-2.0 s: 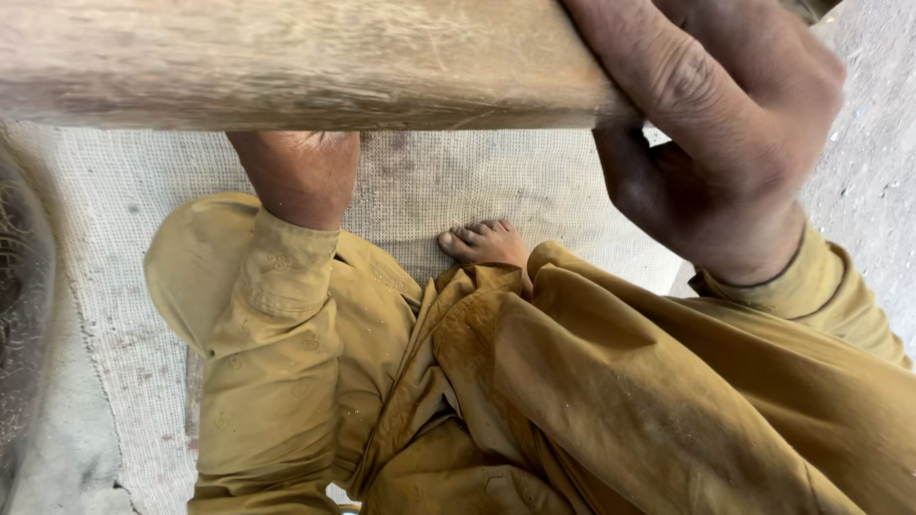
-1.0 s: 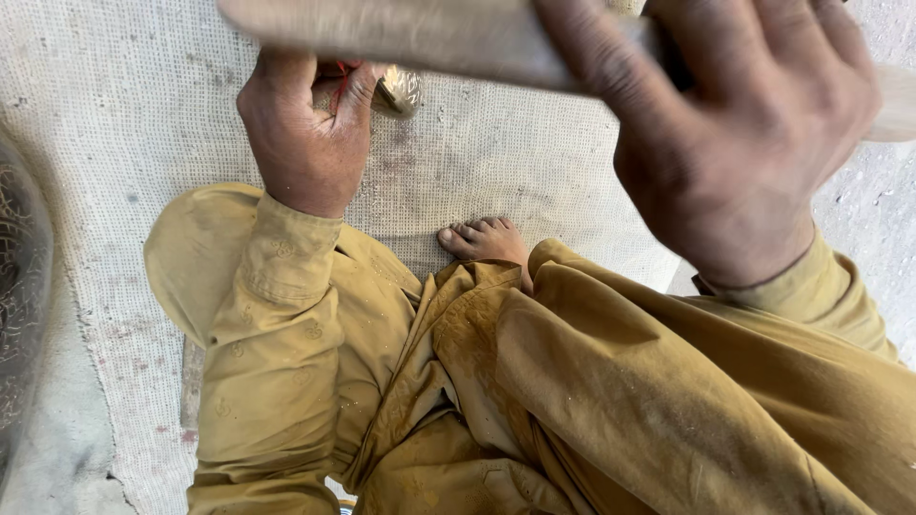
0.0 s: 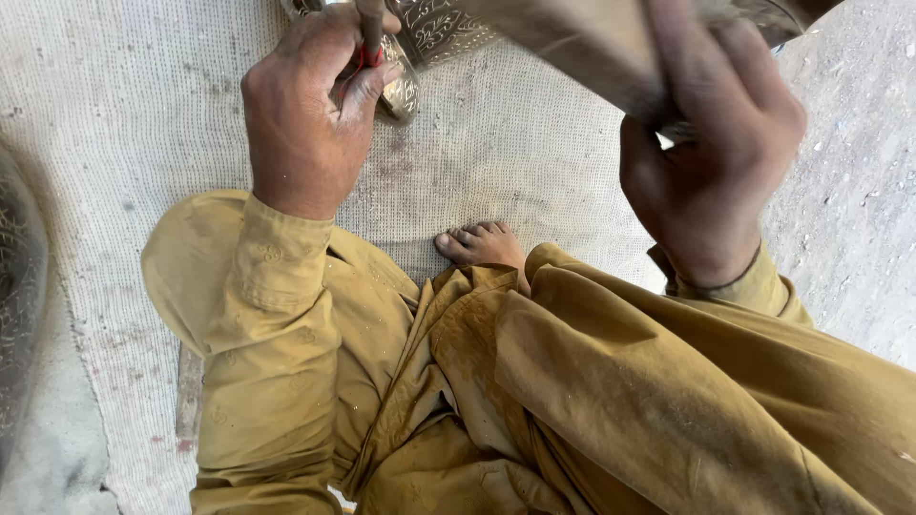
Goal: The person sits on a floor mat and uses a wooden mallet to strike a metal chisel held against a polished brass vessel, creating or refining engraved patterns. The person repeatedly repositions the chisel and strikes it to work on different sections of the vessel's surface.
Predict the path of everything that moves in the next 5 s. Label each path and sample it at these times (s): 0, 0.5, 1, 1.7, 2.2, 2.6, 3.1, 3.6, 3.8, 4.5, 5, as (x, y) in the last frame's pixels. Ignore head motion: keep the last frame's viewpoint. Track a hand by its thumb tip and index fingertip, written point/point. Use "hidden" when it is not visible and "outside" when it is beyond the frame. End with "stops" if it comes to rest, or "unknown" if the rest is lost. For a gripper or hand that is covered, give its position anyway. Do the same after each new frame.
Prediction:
flat wooden mallet: (615, 57) (478, 138) (489, 109) (531, 91) (514, 158) (548, 116) (571, 100) (542, 96) (543, 159) (483, 186) (483, 186)
metal chisel with red band: (372, 43) (354, 73) hidden hidden hidden (356, 121) (389, 87) (336, 66) (198, 40) (280, 40) (252, 63)
engraved brass vase neck with ruffled rim: (515, 4) (515, 4) (515, 4) (515, 4) (515, 4) (515, 4) (515, 4) (515, 4) (515, 4) outside outside
left hand: (393, 68)/(382, 36) (366, 86)/(360, 81) (378, 87)/(364, 80) (387, 84)/(366, 79) (376, 107)/(352, 109) (387, 98)/(364, 76) (410, 103)/(398, 73) (360, 72)/(348, 42) (236, 32)/(227, 19) (289, 27)/(294, 34) (270, 51)/(275, 57)
right hand: (671, 91)/(656, 17) (588, 89)/(590, 48) (611, 111)/(623, 59) (653, 85)/(685, 32) (636, 103)/(580, 67) (636, 133)/(636, 83) (632, 96)/(631, 51) (599, 145)/(589, 79) (551, 184)/(569, 138) outside outside

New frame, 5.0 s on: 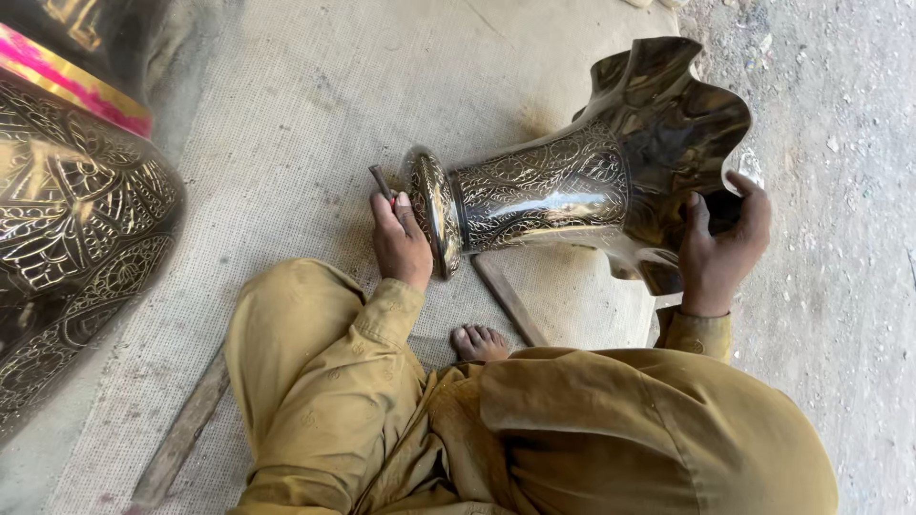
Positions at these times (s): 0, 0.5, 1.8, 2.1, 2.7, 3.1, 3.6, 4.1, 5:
flat wooden mallet: (512, 305) (512, 305) (555, 140) (544, 127) (550, 145) (551, 156) (549, 138) (535, 108) (541, 157)
metal chisel with red band: (386, 193) (389, 197) (438, 171) (439, 171) (456, 175) (463, 177) (450, 172) (435, 179) (457, 178)
engraved brass vase neck with ruffled rim: (587, 183) (592, 196) (567, 178) stops
left hand: (403, 189)/(399, 194) (401, 193)/(397, 200) (456, 195)/(445, 162) (458, 197)/(444, 169) (463, 204)/(464, 164) (469, 208)/(470, 167) (464, 201)/(462, 164) (456, 202)/(438, 181) (464, 208)/(468, 171)
right hand: (693, 199)/(722, 184) (554, 288)/(559, 266) (583, 150)/(567, 121) (573, 142)/(558, 123) (580, 167)/(567, 137) (580, 189)/(574, 160) (568, 172)/(571, 146) (563, 137)/(557, 121) (568, 186)/(563, 156)

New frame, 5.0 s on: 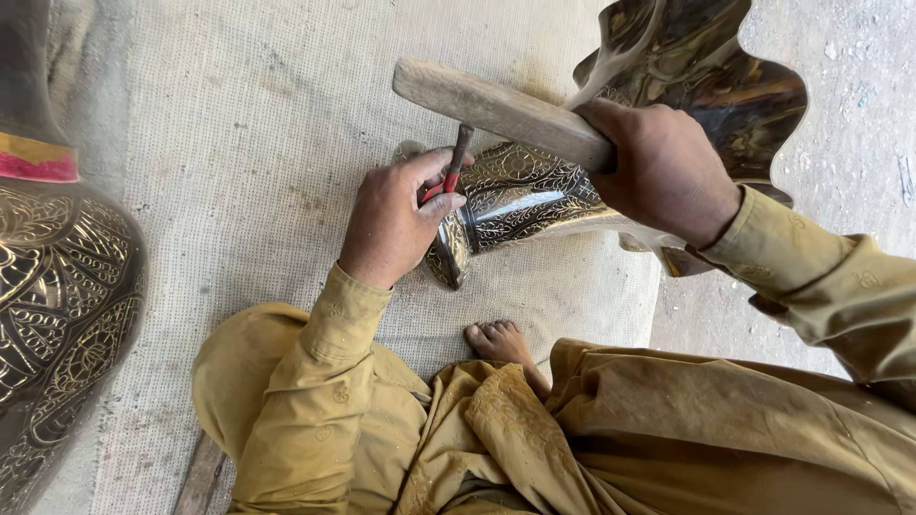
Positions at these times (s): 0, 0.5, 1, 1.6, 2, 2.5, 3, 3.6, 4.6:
flat wooden mallet: (551, 129) (554, 102) (557, 125) (580, 116) (590, 133) (574, 152) (561, 157) (568, 167) (561, 156)
metal chisel with red band: (455, 166) (448, 169) (430, 187) (452, 181) (463, 186) (447, 194) (444, 203) (466, 195) (448, 216)
left hand: (467, 200)/(468, 157) (463, 198)/(457, 159) (456, 204)/(435, 187) (465, 212)/(464, 174) (475, 217)/(477, 175) (468, 216)/(459, 188) (467, 220)/(457, 197) (477, 226)/(479, 186) (472, 230)/(453, 222)
right hand: (585, 160)/(577, 124) (588, 148)/(583, 119) (588, 136)/(573, 101) (606, 156)/(596, 136) (592, 172)/(588, 144) (608, 165)/(591, 131) (598, 171)/(582, 140) (592, 192)/(592, 154) (604, 187)/(576, 148)

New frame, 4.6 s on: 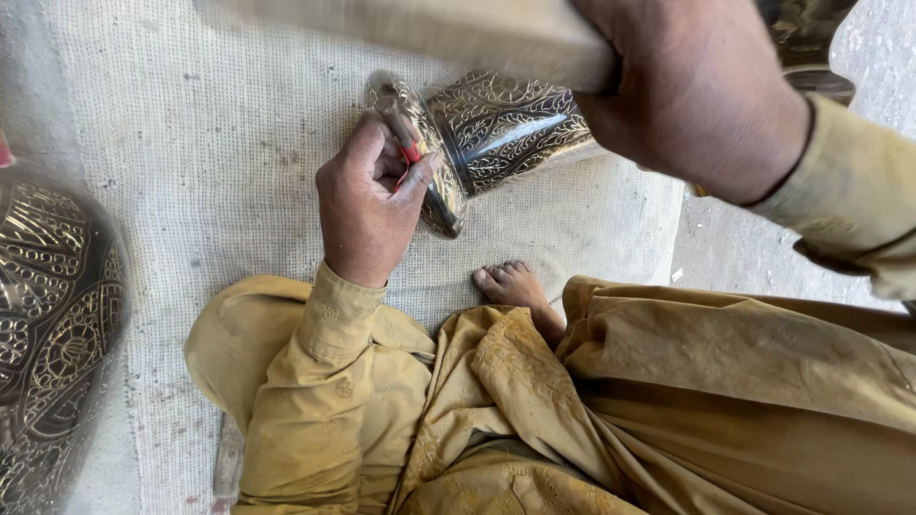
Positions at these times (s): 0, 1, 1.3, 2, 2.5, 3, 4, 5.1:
flat wooden mallet: (530, 36) (576, 47) (541, 51) (515, 27) (530, 57) (547, 33) (559, 83) (558, 77)
metal chisel with red band: (406, 140) (432, 130) (417, 127) (387, 125) (394, 128) (418, 123) (407, 145) (424, 135)
left hand: (438, 154)/(413, 147) (451, 160)/(450, 115) (439, 155)/(422, 131) (421, 146)/(401, 126) (429, 145)/(413, 122) (440, 154)/(435, 116) (433, 156)/(413, 142) (442, 162)/(440, 128)
right hand: (591, 73)/(547, 20) (585, 101)/(586, 67) (586, 91)/(570, 39) (574, 76)/(556, 18) (576, 66)/(558, 35) (585, 85)/(582, 53) (586, 73)/(570, 51) (594, 100)/(594, 67)

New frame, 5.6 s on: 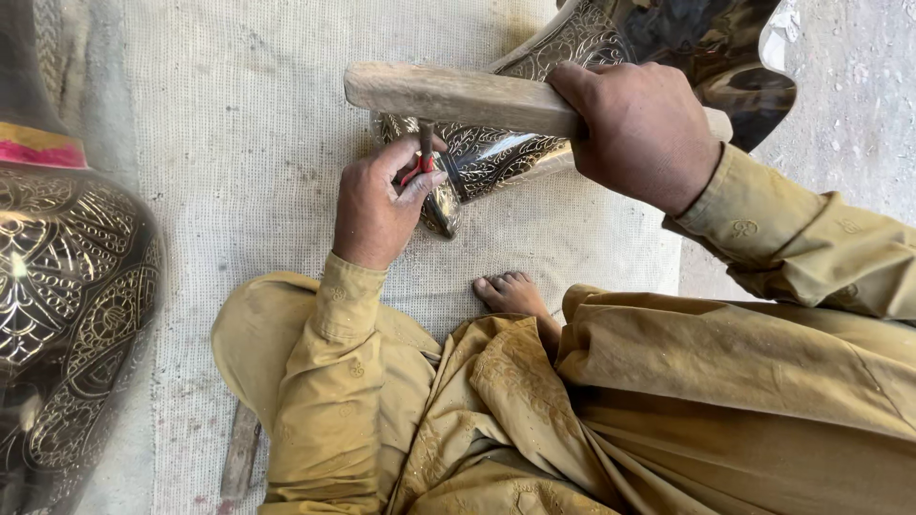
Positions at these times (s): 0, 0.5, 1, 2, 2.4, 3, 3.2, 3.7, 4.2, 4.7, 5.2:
flat wooden mallet: (532, 107) (537, 116) (539, 117) (521, 120) (539, 128) (570, 115) (551, 112) (529, 117) (532, 128) (535, 143) (535, 152)
metal chisel with red band: (426, 153) (416, 171) (422, 167) (421, 175) (421, 179) (436, 171) (439, 171) (423, 180) (426, 186) (436, 185) (433, 196)
left hand: (444, 175)/(437, 147) (435, 178)/(417, 168) (442, 180)/(433, 156) (443, 185)/(425, 177) (441, 184)/(421, 176) (454, 190)/(452, 162) (453, 190)/(451, 162) (447, 191)/(427, 186) (444, 196)/(433, 180) (447, 199)/(446, 170) (446, 201)/(435, 181)
right hand: (577, 112)/(561, 97) (566, 114)/(551, 98) (565, 117)/(561, 96) (571, 128)/(556, 92) (580, 126)/(569, 112) (578, 133)/(563, 103) (575, 141)/(565, 107) (578, 139)/(567, 115) (583, 144)/(570, 114) (582, 154)/(578, 138) (582, 151)/(570, 120)

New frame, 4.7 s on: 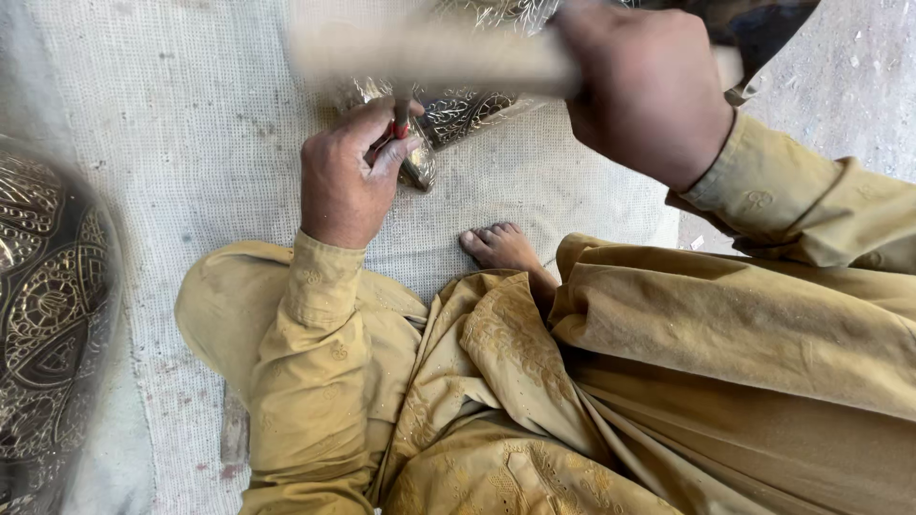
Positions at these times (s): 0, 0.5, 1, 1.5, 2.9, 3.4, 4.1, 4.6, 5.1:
flat wooden mallet: (515, 60) (513, 69) (527, 72) (525, 72) (529, 93) (516, 81) (507, 98) (501, 105) (505, 89)
metal chisel with red band: (401, 122) (399, 136) (392, 138) (404, 133) (382, 178) (393, 163) (382, 173) (375, 180) (383, 163)
left hand: (415, 139)/(411, 102) (414, 141)/(399, 117) (412, 141)/(389, 137) (421, 147)/(415, 117) (413, 161)/(392, 139) (418, 162)/(403, 155) (413, 160)/(394, 132) (409, 161)/(391, 133) (415, 155)/(396, 135)
right hand: (572, 72)/(566, 50) (570, 65)/(554, 23) (563, 43)/(554, 28) (565, 69)/(565, 45) (562, 79)/(559, 52) (587, 77)/(564, 56) (576, 80)/(557, 59) (576, 73)/(557, 57) (579, 79)/(561, 59)

